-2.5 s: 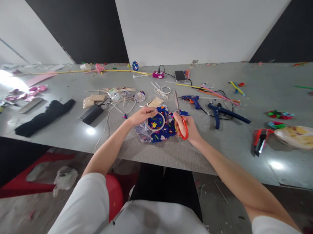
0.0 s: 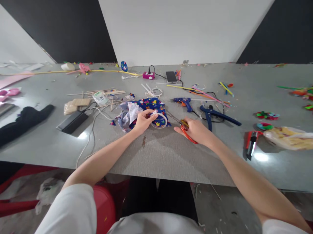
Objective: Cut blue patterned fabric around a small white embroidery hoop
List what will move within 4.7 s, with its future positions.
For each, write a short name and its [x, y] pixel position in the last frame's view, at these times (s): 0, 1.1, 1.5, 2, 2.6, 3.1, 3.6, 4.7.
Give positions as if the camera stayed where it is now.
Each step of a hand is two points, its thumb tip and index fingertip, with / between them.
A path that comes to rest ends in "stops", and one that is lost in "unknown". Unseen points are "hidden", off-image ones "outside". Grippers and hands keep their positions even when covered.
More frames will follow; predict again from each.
small white embroidery hoop with blue fabric: [158, 120] [158, 121] [163, 130] [167, 125] [169, 123] [170, 125] [171, 125] [162, 129]
scissors with red and yellow handles: [182, 126] [185, 122] stops
left hand: [159, 114]/[157, 114] [157, 113]/[156, 115] [164, 122]/[162, 124] [160, 117]/[161, 122] [162, 120]/[161, 123] [162, 121]/[161, 124] [163, 122]/[161, 125] [164, 124]/[164, 126]
right hand: [175, 128]/[185, 129] [181, 123]/[188, 121] [177, 123]/[176, 122] [175, 123]/[176, 124] [177, 120]/[178, 122] [176, 122]/[178, 124] [177, 121]/[178, 124] [168, 128]/[170, 128]

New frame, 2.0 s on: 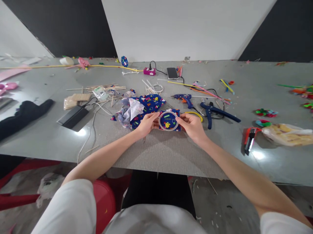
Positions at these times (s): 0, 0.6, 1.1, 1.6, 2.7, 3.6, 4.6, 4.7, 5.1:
small white embroidery hoop with blue fabric: [168, 121] [170, 118] [171, 120] [172, 120] [163, 124] [164, 124] [165, 129] [165, 129] [163, 125]
left hand: [162, 112]/[162, 118] [163, 116]/[162, 119] [163, 117]/[162, 120] [164, 117]/[161, 121] [165, 119]/[165, 121] [166, 121]/[167, 118] [165, 118]/[167, 122] stops
right hand: [176, 118]/[177, 120] [178, 116]/[179, 118] [177, 118]/[179, 120] [178, 117]/[179, 120] [169, 123]/[171, 124] [175, 118]/[178, 119] [173, 120]/[175, 122] [174, 120]/[175, 121] [177, 117]/[177, 119]

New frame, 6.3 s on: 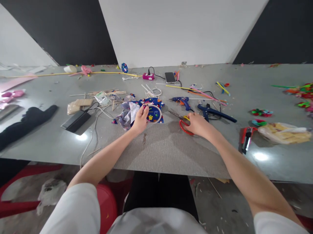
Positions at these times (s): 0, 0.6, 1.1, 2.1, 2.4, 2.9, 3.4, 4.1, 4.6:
small white embroidery hoop with blue fabric: [153, 114] [152, 113] [156, 117] [156, 117] [159, 120] [164, 129] stops
scissors with red and yellow handles: [183, 120] [182, 122] [179, 127] [180, 121] stops
left hand: [148, 106]/[151, 106] [146, 106]/[149, 105] [149, 111]/[154, 107] [150, 110]/[152, 114] [156, 114]/[157, 114] [163, 122]/[160, 127] [164, 122]/[160, 128] [165, 125]/[164, 129] [164, 123]/[163, 127]
right hand: [183, 125]/[187, 120] [174, 125]/[186, 126] [170, 128]/[183, 129] [173, 123]/[184, 125] [179, 124]/[183, 120] [175, 119]/[175, 122] [173, 121]/[176, 126] [175, 125]/[174, 125] [172, 125]/[173, 124]

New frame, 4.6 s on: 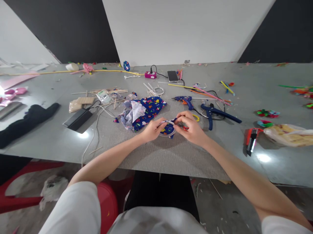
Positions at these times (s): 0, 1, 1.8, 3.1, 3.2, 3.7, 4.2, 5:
small white embroidery hoop with blue fabric: [166, 129] [165, 126] [157, 115] [154, 112] [155, 113] [158, 117] stops
scissors with red and yellow handles: [186, 124] [186, 124] [182, 125] [182, 127] [180, 130] stops
left hand: [167, 123]/[166, 127] [165, 117]/[163, 123] [154, 105]/[155, 109] [149, 103]/[149, 108] [150, 104]/[150, 110] [153, 109]/[154, 114] [154, 110]/[151, 117] [155, 109]/[151, 117]
right hand: [175, 125]/[176, 124] [175, 122]/[175, 122] [185, 129]/[186, 122] [173, 128]/[182, 132] [172, 129]/[181, 133] [170, 130]/[180, 133] [170, 130]/[183, 134] [172, 128]/[186, 132]

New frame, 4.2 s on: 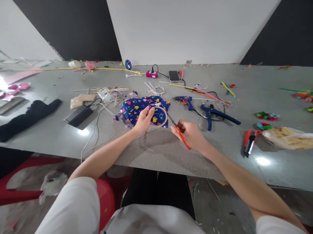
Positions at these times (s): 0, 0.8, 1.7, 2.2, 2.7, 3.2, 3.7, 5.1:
small white embroidery hoop with blue fabric: [158, 116] [158, 116] [158, 117] [158, 117] [158, 118] [159, 119] [160, 119] [161, 122]
scissors with red and yellow handles: [178, 129] [180, 128] [180, 127] [181, 127] [182, 127] [182, 127] [181, 127] [183, 124]
left hand: [153, 108]/[150, 116] [155, 107]/[150, 115] [157, 109]/[152, 116] [157, 109]/[152, 116] [157, 110]/[153, 116] [158, 110]/[153, 116] [158, 111]/[153, 117] [162, 114]/[156, 120]
right hand: [169, 129]/[181, 133] [171, 127]/[184, 131] [173, 129]/[185, 130] [173, 129]/[185, 131] [173, 128]/[187, 131] [173, 129]/[186, 130] [173, 128]/[185, 130] [175, 123]/[187, 128]

